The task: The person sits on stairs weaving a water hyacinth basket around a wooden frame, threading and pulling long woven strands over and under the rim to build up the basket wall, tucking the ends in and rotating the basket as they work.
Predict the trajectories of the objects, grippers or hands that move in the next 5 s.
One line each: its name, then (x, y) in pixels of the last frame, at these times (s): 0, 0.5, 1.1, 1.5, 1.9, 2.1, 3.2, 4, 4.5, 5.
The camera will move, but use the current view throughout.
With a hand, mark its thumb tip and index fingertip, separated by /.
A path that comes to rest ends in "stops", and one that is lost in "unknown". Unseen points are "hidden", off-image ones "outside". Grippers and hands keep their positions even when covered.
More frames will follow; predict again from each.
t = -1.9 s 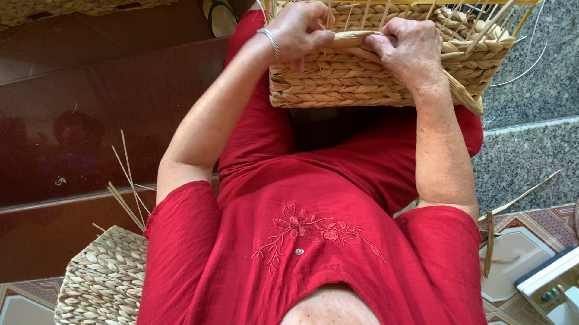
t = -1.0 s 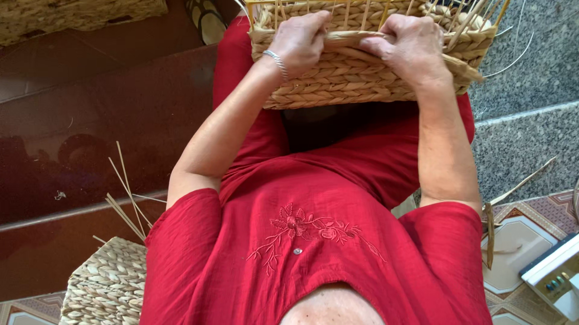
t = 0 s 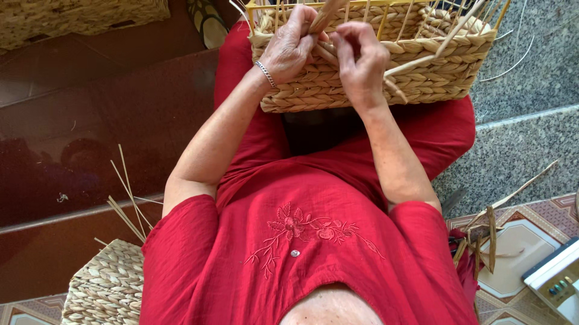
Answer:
unfinished woven basket on yellow frame: (375, 61) (370, 57) (364, 65) (359, 70) (356, 73) (353, 71) (361, 63) stops
long water hyacinth weaving strands: (333, 50) (340, 36) (343, 61) (355, 77) (403, 81) (401, 70) (406, 54) (427, 43) (433, 67) (407, 67)
left hand: (313, 34)/(318, 21) (324, 44)/(328, 33) (322, 36)/(317, 34) (318, 32)/(316, 29) (315, 31)/(312, 29) (316, 31)/(307, 23) (321, 36)/(319, 13) (339, 50)/(341, 39) (334, 36)/(332, 36) (338, 26)/(344, 7)
right hand: (334, 34)/(336, 32) (331, 41)/(336, 28) (346, 59)/(368, 50) (359, 101)/(379, 80) (466, 124)/(487, 126) (478, 126)/(511, 107) (346, 27)/(346, 19) (368, 39)/(367, 34) (361, 42)/(375, 38) (368, 71)/(387, 65)

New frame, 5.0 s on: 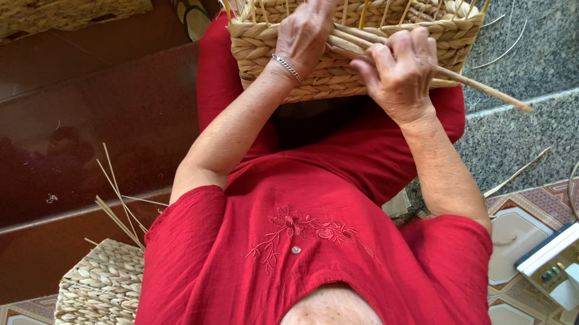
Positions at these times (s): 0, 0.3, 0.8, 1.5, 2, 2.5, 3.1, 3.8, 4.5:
unfinished woven basket on yellow frame: (351, 52) (353, 48) (353, 43) (352, 46) (349, 49) (352, 53) (346, 54) (349, 45) (339, 19)
long water hyacinth weaving strands: (398, 52) (381, 52) (385, 24) (371, 12) (369, 32) (389, 50) (410, 53) (405, 64) (394, 30)
left hand: (326, 11)/outside (330, 24)/(337, 16) (336, 15)/(332, 6) (335, 34)/(341, 19) (333, 37)/(331, 32) (343, 11)/outside (331, 45)/(347, 23) (351, 1)/outside (351, 13)/outside
right hand: (358, 57)/(377, 51) (370, 65)/(382, 56) (367, 1)/outside (361, 31)/(353, 19) (363, 29)/(387, 15) (419, 51)/(426, 66) (372, 91)/(380, 60) (356, 8)/(363, 6) outside

